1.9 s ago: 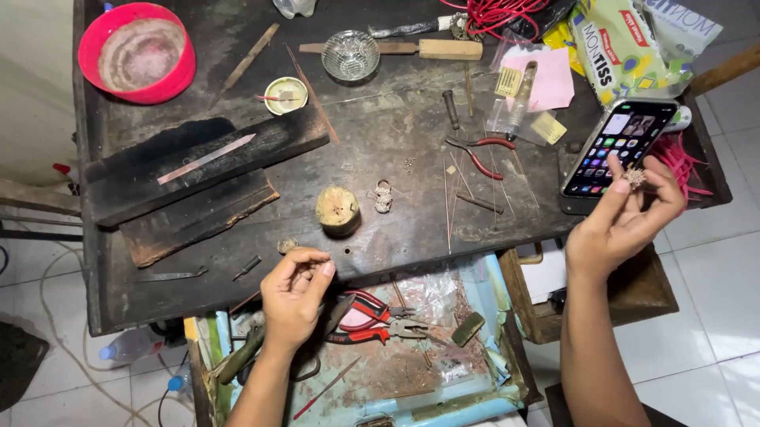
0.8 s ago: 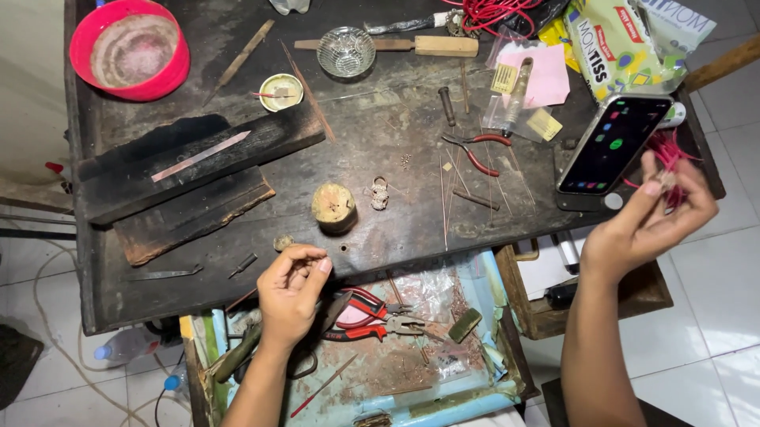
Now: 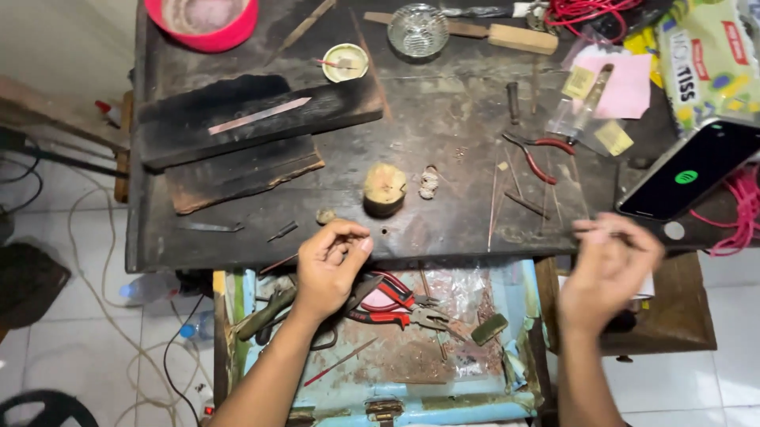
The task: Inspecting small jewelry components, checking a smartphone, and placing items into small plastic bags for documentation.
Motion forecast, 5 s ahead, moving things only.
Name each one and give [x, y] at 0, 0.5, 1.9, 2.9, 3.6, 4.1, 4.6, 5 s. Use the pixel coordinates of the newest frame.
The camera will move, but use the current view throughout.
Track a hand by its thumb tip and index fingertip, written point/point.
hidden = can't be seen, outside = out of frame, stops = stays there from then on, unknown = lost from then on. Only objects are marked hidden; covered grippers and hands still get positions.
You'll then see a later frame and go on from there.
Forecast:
filigree flower ring: [606, 234] [414, 253] [419, 257] [417, 258] [415, 261] [416, 263] stops
left hand: [368, 242]/[366, 236] [367, 256]/[358, 250] [396, 258]/[401, 257] [387, 255]/[403, 264] [388, 262]/[390, 259] [393, 264]/[398, 261] [391, 267]/[401, 271] [388, 267]/[401, 276]
right hand: [601, 231]/[618, 228] [414, 269]/[420, 245] [422, 275]/[438, 256] [421, 271]/[431, 266] [413, 276]/[435, 277] [418, 278]/[431, 280] stops

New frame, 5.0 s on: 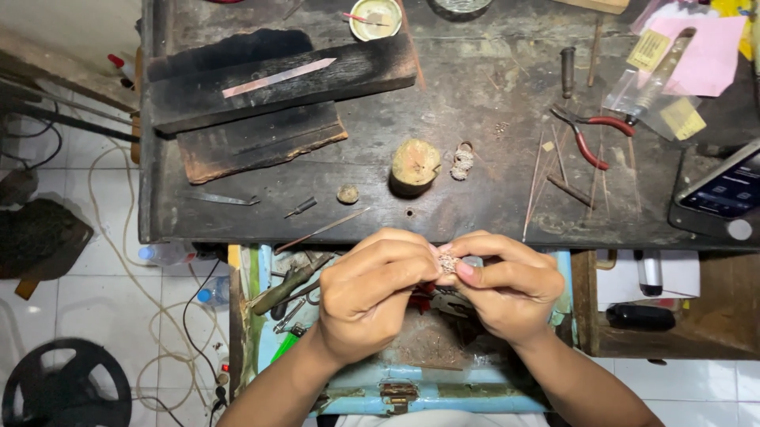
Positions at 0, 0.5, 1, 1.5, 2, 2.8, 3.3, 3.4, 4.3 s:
filigree flower ring: [448, 263] [453, 257] [628, 247] outside outside outside outside outside outside
left hand: [422, 265]/[436, 275] [434, 265]/[428, 265] [352, 252]/[349, 254] [361, 250]/[356, 252] [360, 251]/[357, 254] [362, 252]/[360, 255] [361, 251]/[359, 254] [362, 252]/[360, 257] [364, 254]/[364, 256]
right hand: [449, 272]/[463, 281] [445, 269]/[470, 275] outside outside outside outside outside outside outside

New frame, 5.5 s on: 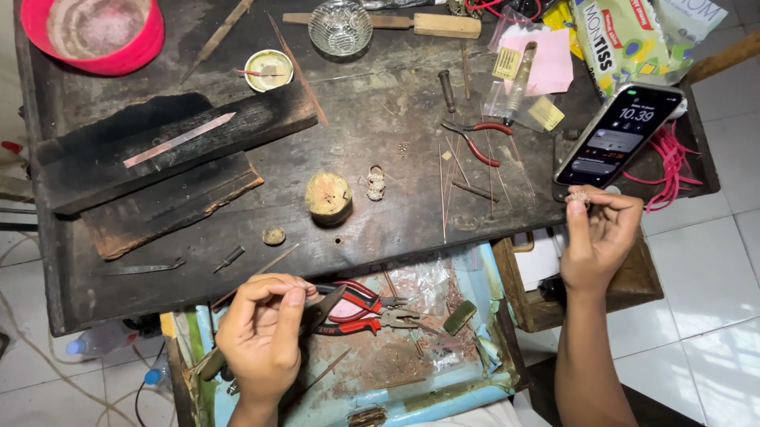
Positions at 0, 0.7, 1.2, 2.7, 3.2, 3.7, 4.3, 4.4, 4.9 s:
filigree flower ring: [577, 198] [560, 207] [359, 234] [369, 253] [368, 252] [377, 254] [382, 257] [381, 257] [377, 251]
small copper jewelry component: [318, 295] [324, 293] [314, 271] [350, 249] stops
black smartphone: [619, 136] [587, 141] stops
left hand: [295, 290]/[294, 294] [309, 289]/[309, 291] [301, 270]/[303, 267] [341, 256]/[338, 254] [339, 254]/[338, 251] [339, 253]/[335, 249] [343, 257]/[342, 252] [341, 256]/[341, 253] [342, 252]/[338, 245]
right hand: [581, 200]/[593, 201] [564, 213]/[577, 212] [362, 247]/[371, 227] [376, 266]/[380, 245] [373, 268]/[379, 241] [373, 268]/[385, 241] [383, 271]/[395, 243] [382, 271]/[395, 243] [385, 261]/[392, 236]

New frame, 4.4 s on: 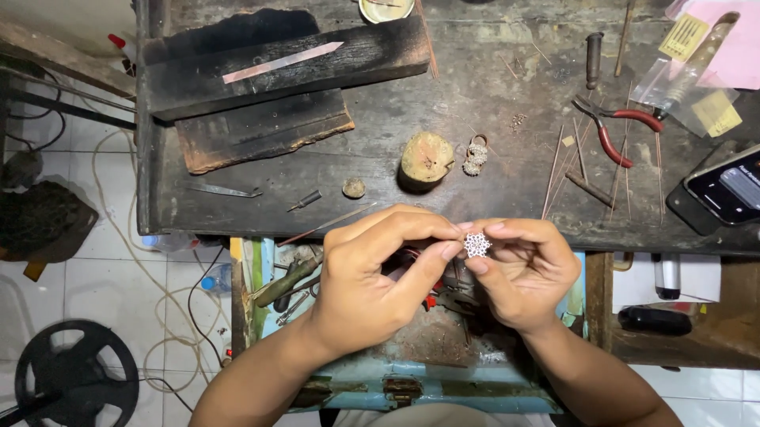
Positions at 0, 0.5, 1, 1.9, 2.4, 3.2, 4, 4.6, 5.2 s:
filigree flower ring: [476, 244] [474, 238] [469, 237] outside outside outside outside outside [555, 223]
small copper jewelry component: [461, 242] [459, 237] [447, 236] [426, 235] [428, 237] [428, 236] [426, 237] [419, 237] [412, 230]
left hand: [454, 242]/[454, 239] [454, 237]/[451, 228] [455, 239]/[458, 239] [408, 230]/[406, 231] [413, 232]/[407, 232] [411, 233]/[409, 234] [410, 235]/[407, 236] [403, 234]/[400, 235] [394, 228]/[391, 225]
right hand: [474, 261]/[496, 233] [481, 252]/[496, 225] [468, 248]/[480, 228] outside outside outside outside outside [546, 233]/[572, 217]

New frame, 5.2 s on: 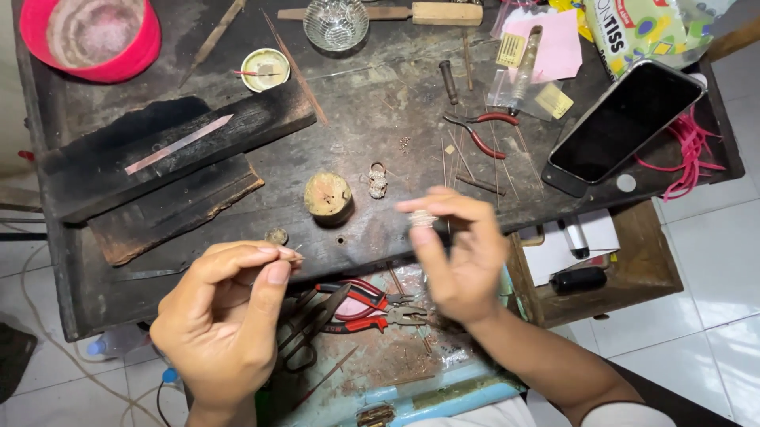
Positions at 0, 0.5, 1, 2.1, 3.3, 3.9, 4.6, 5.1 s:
filigree flower ring: [422, 219] [345, 238] [351, 239] [345, 246] [357, 252] [352, 255] stops
small copper jewelry component: [296, 259] [314, 246] [317, 240] hidden hidden hidden hidden hidden
left hand: [279, 261]/[274, 260] [300, 245]/[302, 242] [309, 246]/[307, 244] [318, 253]/[317, 251] [332, 267]/[339, 271] [317, 262]/[316, 260] stops
right hand: [418, 229]/[432, 211] [346, 251]/[354, 223] [355, 252]/[359, 230] [360, 262]/[365, 239] [368, 261]/[380, 247] [358, 271]/[376, 265] [363, 267]/[376, 266] [361, 263]/[375, 264]

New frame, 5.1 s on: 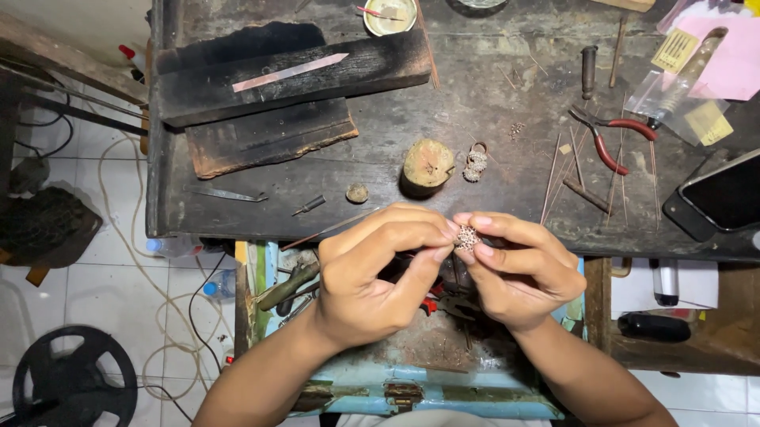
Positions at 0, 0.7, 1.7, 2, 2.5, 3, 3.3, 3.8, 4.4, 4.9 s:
left hand: [441, 243]/[446, 239] [446, 242]/[453, 251] [439, 241]/[439, 235] [444, 237]/[444, 237] [445, 238]/[451, 241] [433, 235]/[456, 251] [435, 236]/[455, 249] [439, 236]/[442, 239] [443, 239]/[448, 242] [450, 249]/[448, 253]

